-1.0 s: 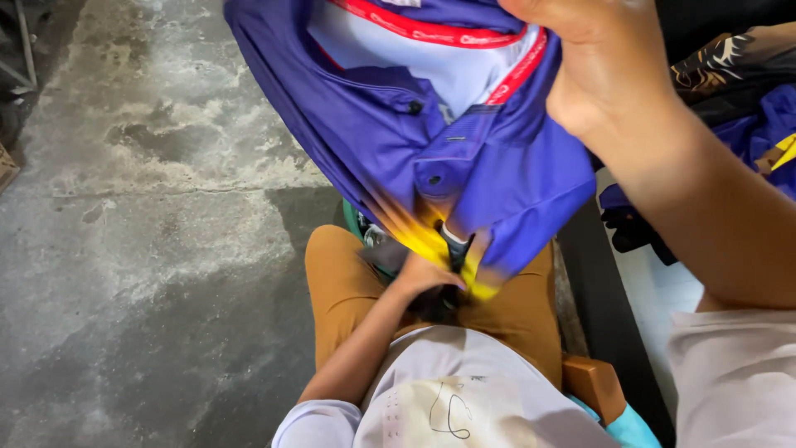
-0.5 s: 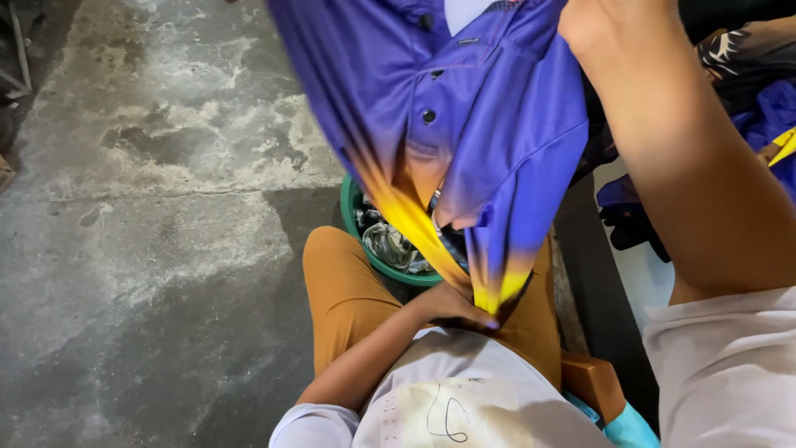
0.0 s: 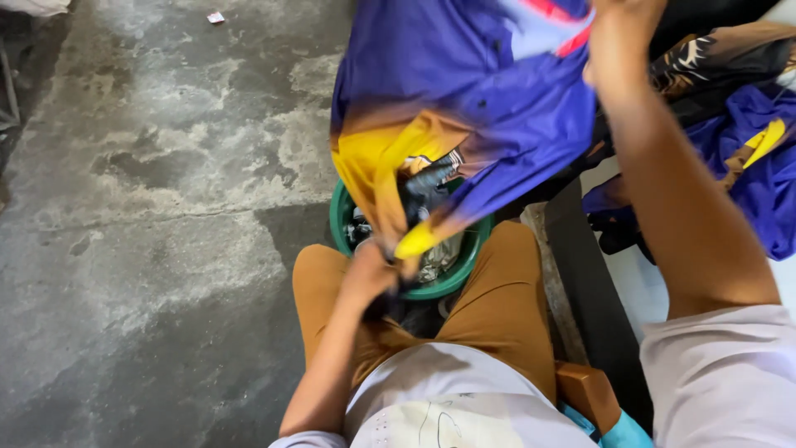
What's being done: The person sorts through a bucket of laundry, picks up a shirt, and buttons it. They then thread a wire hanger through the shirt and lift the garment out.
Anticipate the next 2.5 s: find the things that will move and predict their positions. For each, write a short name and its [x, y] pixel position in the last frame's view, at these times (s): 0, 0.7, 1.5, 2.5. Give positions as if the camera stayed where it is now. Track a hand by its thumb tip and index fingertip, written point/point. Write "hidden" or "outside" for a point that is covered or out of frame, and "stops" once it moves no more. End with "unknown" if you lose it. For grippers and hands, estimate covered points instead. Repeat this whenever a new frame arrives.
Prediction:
purple and yellow jersey shirt: [448, 131] [437, 228] [419, 223] [460, 264]
left hand: [404, 262]/[395, 245] [397, 254]/[371, 192] [383, 269]/[396, 223] [427, 286]/[423, 225]
right hand: outside [458, 195]/[452, 189] [467, 190]/[463, 179] [484, 223]/[490, 215]

